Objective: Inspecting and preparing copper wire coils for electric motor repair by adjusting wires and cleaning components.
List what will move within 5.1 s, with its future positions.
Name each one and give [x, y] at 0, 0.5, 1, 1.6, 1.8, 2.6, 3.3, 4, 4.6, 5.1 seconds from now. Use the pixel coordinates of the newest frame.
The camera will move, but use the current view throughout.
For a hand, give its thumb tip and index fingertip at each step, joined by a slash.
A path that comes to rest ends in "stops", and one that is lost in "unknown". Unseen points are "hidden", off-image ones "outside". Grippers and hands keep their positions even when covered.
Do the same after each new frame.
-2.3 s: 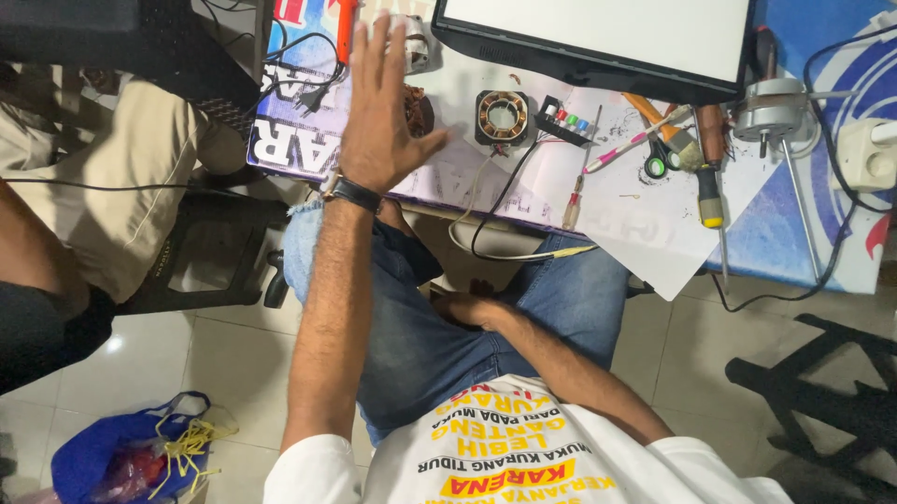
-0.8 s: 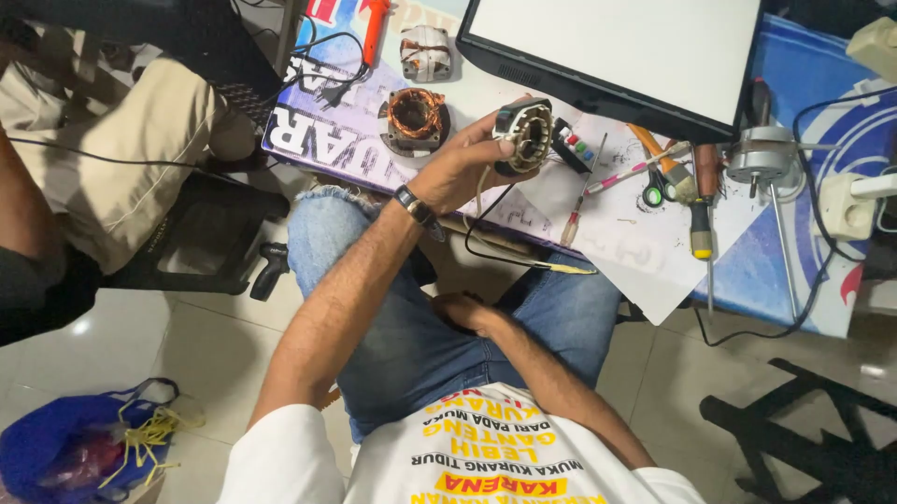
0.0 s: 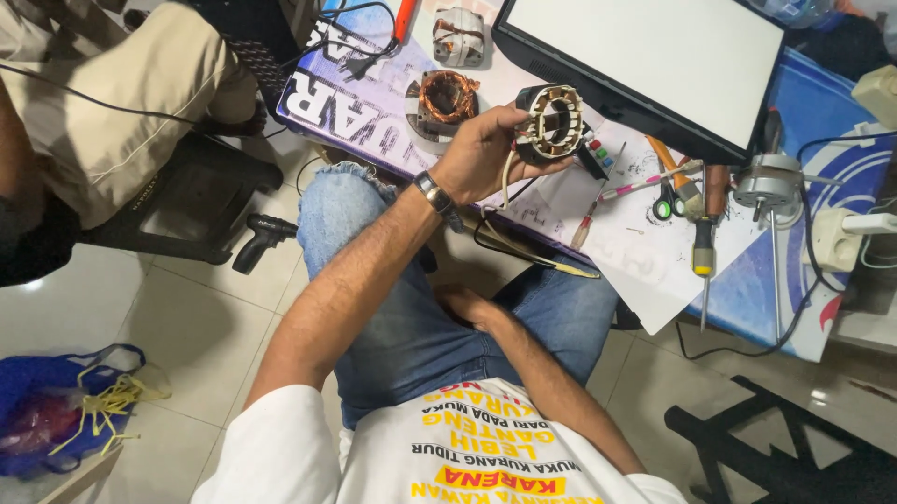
black motor stator with white-laced windings and lead cable: [551, 123] [556, 119] [562, 122] [562, 136] [562, 135] [563, 136] [567, 133] [571, 170] [562, 178] [559, 186]
left hand: [519, 114]/[551, 107] [526, 112]/[559, 97] [524, 106]/[562, 92] [520, 121]/[564, 106] [522, 152]/[564, 114] [529, 150]/[567, 114] [527, 144]/[556, 105] [548, 175]/[583, 142] [545, 175]/[579, 152] [545, 185]/[579, 170]
right hand: [430, 296]/[425, 297] [432, 298]/[424, 300] [430, 299]/[424, 307] [434, 300]/[434, 311] [433, 300]/[431, 312] [436, 302]/[425, 309] [504, 270]/[494, 264] [550, 171]/[573, 155] [551, 172]/[568, 164] [556, 173]/[566, 166]

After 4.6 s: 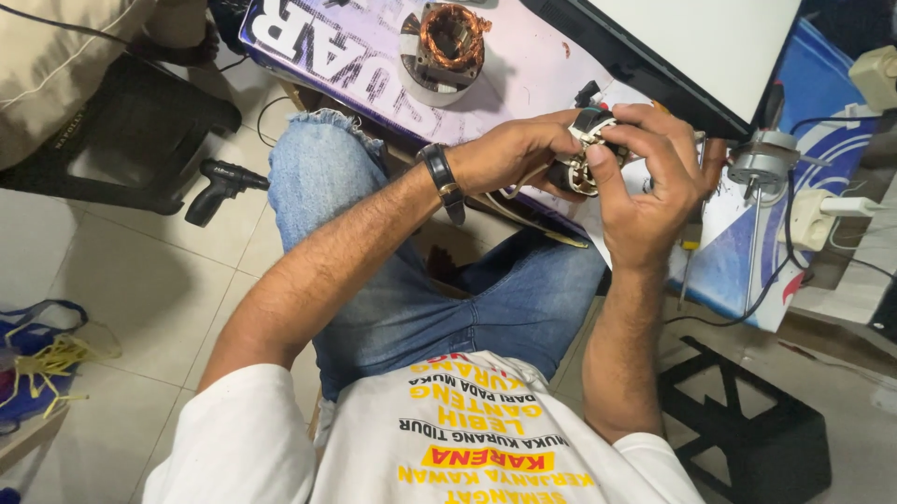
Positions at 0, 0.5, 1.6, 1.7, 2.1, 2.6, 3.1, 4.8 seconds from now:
black motor stator with white-laced windings and lead cable: [589, 150] [585, 158] [586, 148] [582, 149] [580, 149] [575, 118] [548, 92] [567, 104]
left hand: [570, 144]/[606, 120] [569, 156]/[605, 142] [560, 132]/[599, 123] [557, 125]/[593, 125] [561, 103]/[591, 129] [551, 44]/[555, 67] outside outside/[493, 21]
right hand: [583, 142]/[601, 135] [589, 144]/[599, 137] [606, 150]/[627, 120] [606, 157]/[623, 132] [592, 155]/[614, 126] [590, 114]/[607, 93] [562, 83]/[572, 53] [747, 329]/[750, 314]

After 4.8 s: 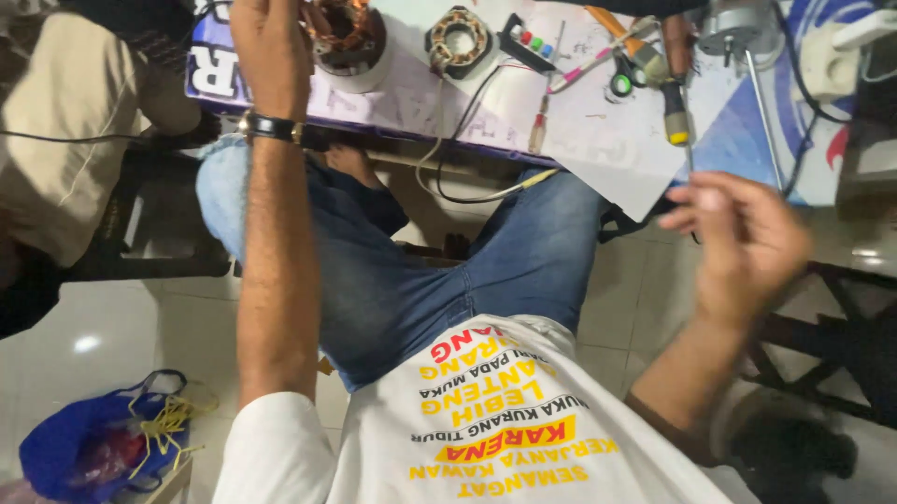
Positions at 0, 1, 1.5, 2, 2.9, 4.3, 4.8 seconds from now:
left hand: outside [325, 26]/outside [337, 77]/[332, 2] [345, 79]/outside [334, 73]/outside [357, 81]/outside [345, 86]/outside
right hand: [709, 202]/[708, 184] [564, 210]/[566, 214] [560, 209]/[563, 212] [554, 209]/[558, 216] stops

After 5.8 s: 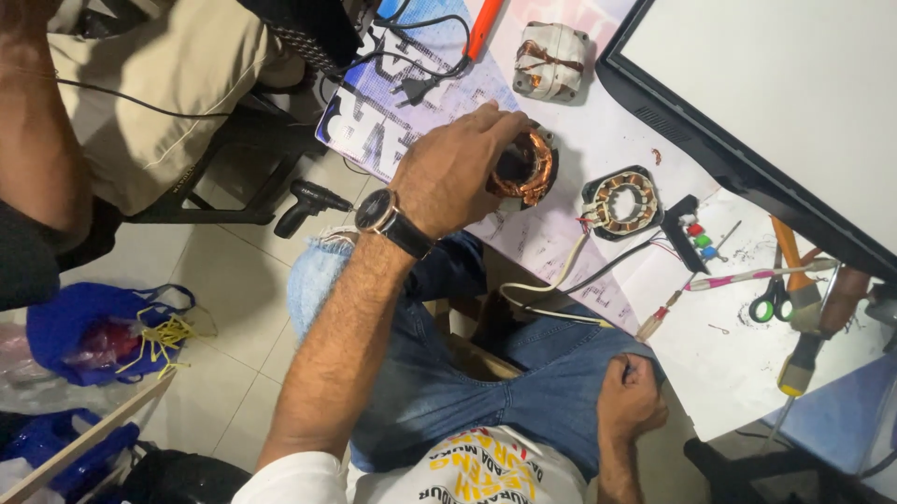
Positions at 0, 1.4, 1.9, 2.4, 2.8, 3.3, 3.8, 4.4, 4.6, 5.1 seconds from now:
black switch with colored push buttons: [690, 235] [690, 235] [690, 235] [690, 235] [690, 235] [717, 274] [688, 322] [690, 323] [698, 320] [700, 325]
left hand: [491, 196]/[523, 122] [489, 206]/[526, 151] [487, 196]/[531, 136] [644, 173]/[675, 129] [617, 185]/[651, 166] [626, 218]/[660, 201] [653, 301]/[723, 269] [649, 312]/[711, 287] [645, 309]/[695, 278] [650, 310]/[682, 279]
right hand: [624, 360]/[623, 366] [618, 380]/[617, 399] [621, 357]/[621, 359] [628, 352]/[629, 354] [672, 286]/[728, 265] [707, 290]/[742, 271] [686, 334]/[729, 309] [684, 338]/[726, 304] [690, 332]/[724, 308] [695, 342]/[737, 304]

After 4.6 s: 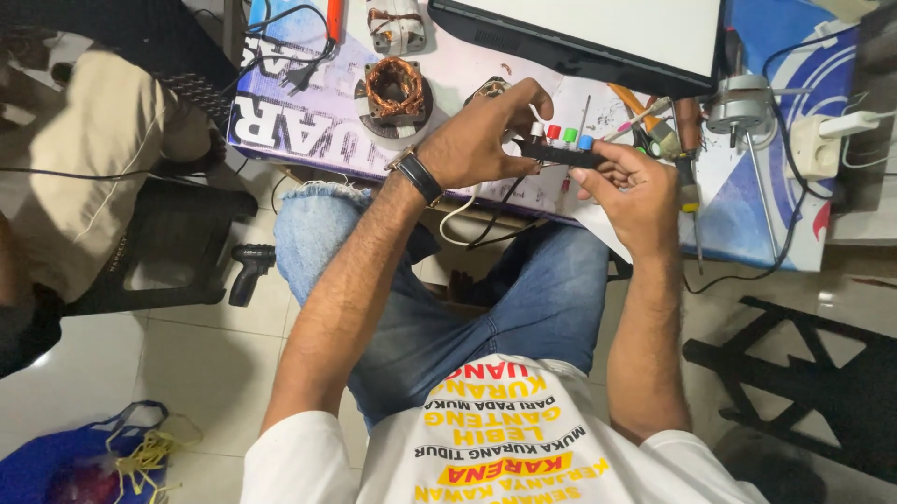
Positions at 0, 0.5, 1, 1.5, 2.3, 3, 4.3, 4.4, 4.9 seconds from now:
black switch with colored push buttons: [559, 147] [562, 150] [561, 161] [562, 156] [567, 163] [570, 163] [568, 163] [566, 162] [561, 149]
left hand: [530, 171]/[543, 119] [533, 169]/[538, 128] [531, 176]/[555, 141] [531, 172]/[553, 125] [537, 180]/[539, 138] [537, 177]/[540, 142] [544, 175]/[548, 136] [539, 175]/[547, 136] [543, 162]/[542, 126]
right hand: [576, 180]/[590, 148] [582, 183]/[594, 138] [580, 185]/[597, 132] [582, 182]/[597, 133] [571, 196]/[582, 144] [571, 195]/[588, 136] [560, 191]/[576, 142] [563, 190]/[579, 148] [562, 192]/[587, 131]

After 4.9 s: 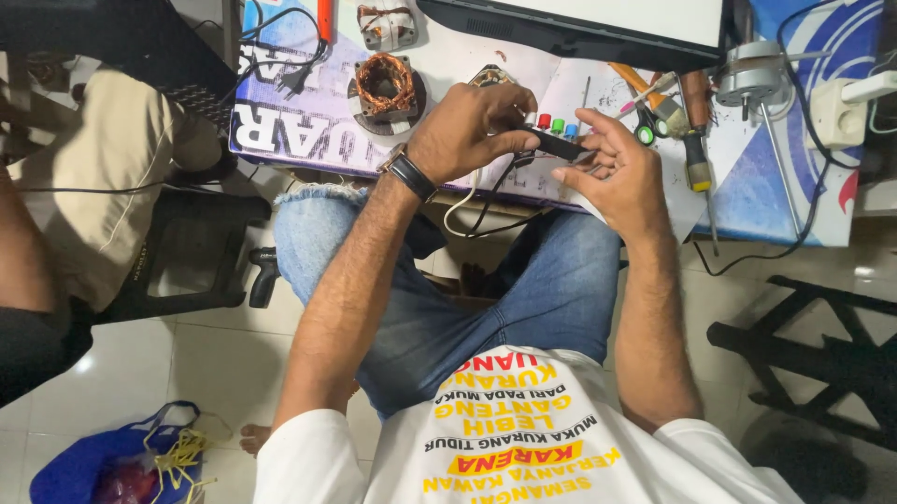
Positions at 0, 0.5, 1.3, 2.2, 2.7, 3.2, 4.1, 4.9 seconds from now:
right hand: [559, 180]/[580, 114] [556, 184]/[566, 124] [559, 181]/[568, 126] [562, 182]/[577, 125] [549, 179]/[561, 138] [549, 182]/[567, 121] [555, 179]/[577, 118] [557, 185]/[582, 121]

